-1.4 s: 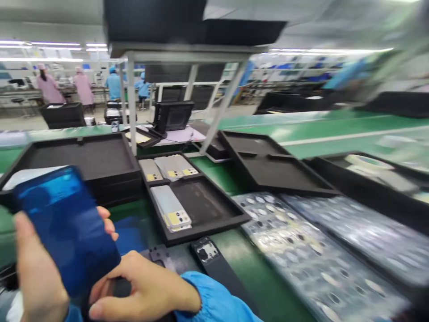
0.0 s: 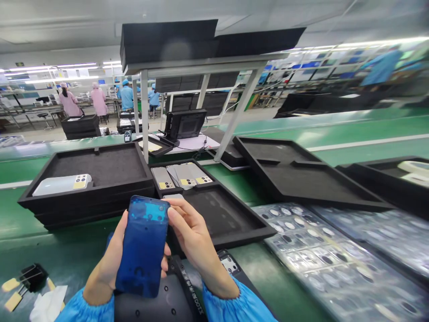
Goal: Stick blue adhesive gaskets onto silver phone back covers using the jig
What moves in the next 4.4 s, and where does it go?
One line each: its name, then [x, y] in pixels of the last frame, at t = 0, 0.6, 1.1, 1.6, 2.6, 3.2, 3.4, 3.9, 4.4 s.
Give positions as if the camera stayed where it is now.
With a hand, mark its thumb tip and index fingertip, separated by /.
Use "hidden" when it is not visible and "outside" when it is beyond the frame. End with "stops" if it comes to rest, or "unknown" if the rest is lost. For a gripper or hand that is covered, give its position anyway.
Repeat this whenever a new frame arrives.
silver phone back cover with blue lining: [143, 246] [142, 244] [141, 248] [142, 243] [142, 219] [138, 221] [139, 221] [144, 262] [139, 259]
left hand: [129, 211]/[166, 247] [129, 211]/[165, 242] [129, 211]/[166, 252] [129, 211]/[164, 242] [146, 221]/[129, 205] [141, 223]/[121, 202] [141, 223]/[121, 202] [135, 227]/[123, 204] [131, 230]/[122, 205]
right hand: [168, 209]/[161, 206] [168, 208]/[161, 206] [168, 210]/[156, 205] [168, 207]/[157, 203] [144, 227]/[127, 219] [145, 218]/[124, 220] [144, 217]/[125, 219] [145, 224]/[128, 239] [143, 229]/[125, 245]

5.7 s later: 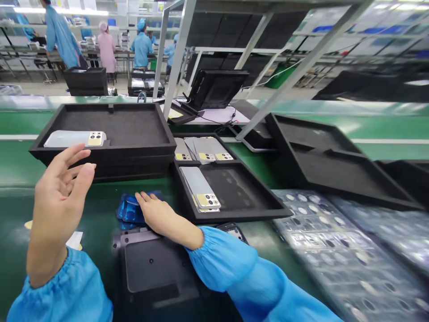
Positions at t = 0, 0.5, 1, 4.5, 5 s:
black phone with exposed camera area: [232, 233] [232, 233] [249, 245] [247, 268] [247, 268]
right hand: [141, 209]/[133, 198] [235, 199]/[232, 195] [243, 253]/[262, 242] unknown

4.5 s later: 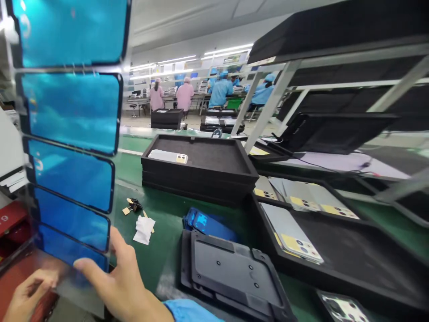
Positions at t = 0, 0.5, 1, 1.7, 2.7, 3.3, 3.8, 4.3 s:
strip of blue adhesive gaskets: [70, 134] [134, 139] [131, 141] [151, 150] [166, 180] stops
single blue adhesive gasket: [70, 250] [113, 265] [114, 274] [141, 277] [263, 253] [248, 256] [250, 259] [250, 259]
black phone with exposed camera area: [343, 309] [343, 309] [343, 309] [343, 309] [343, 309] [343, 309] outside outside
right hand: [77, 263]/[87, 233] [122, 257]/[121, 258] [127, 269]/[134, 253] [145, 303]/[128, 275] [267, 251]/[336, 265] [281, 284]/[301, 266] outside outside

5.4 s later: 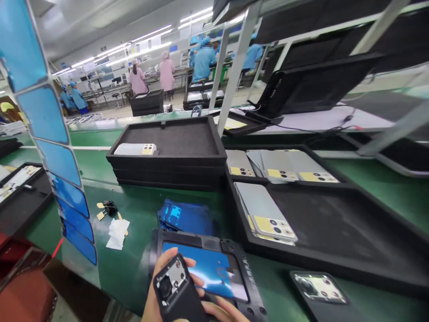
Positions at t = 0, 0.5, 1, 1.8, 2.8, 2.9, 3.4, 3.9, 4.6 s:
silver phone back cover: [264, 211] [264, 211] [278, 300] [213, 278] stops
left hand: outside/[172, 250] outside/[177, 259] [149, 243]/[147, 233] [168, 248]/[161, 235] [169, 252]/[159, 232] [169, 251]/[158, 232] [170, 251]/[160, 233] [170, 253]/[160, 233] [169, 252]/[161, 237]

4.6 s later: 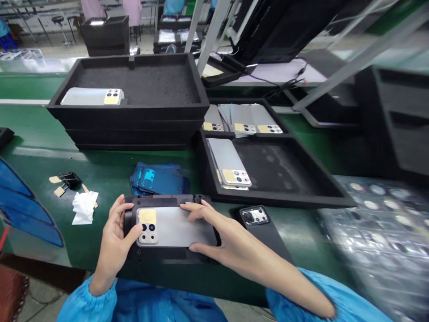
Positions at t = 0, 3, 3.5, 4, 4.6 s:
silver phone back cover: [176, 227] [166, 210] [152, 197] [248, 181] [299, 197]
single blue adhesive gasket: hidden hidden [151, 197] [239, 181] [250, 190]
right hand: [195, 243]/[191, 228] [179, 199]/[184, 196] [152, 231]/[163, 239] unknown

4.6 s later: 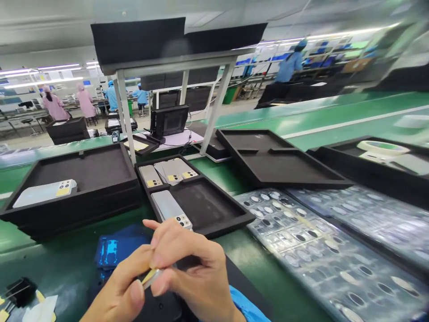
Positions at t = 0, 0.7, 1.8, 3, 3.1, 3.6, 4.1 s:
silver phone back cover: [151, 276] [110, 298] [100, 220] [71, 250] [73, 250] [77, 247] [74, 244]
single blue adhesive gasket: [123, 284] [110, 304] [100, 220] [71, 250] [73, 250] [77, 247] [74, 244]
left hand: [142, 284]/[163, 256] [46, 301]/[129, 282] [89, 253]/[96, 276] [21, 233]/[83, 216] [32, 229]/[87, 218] [47, 223]/[92, 216] [37, 229]/[87, 212]
right hand: [148, 292]/[153, 277] [179, 239]/[184, 214] [129, 247]/[152, 271] [109, 278]/[109, 302] [111, 282]/[108, 307] [106, 280]/[107, 302] [106, 269]/[114, 233]

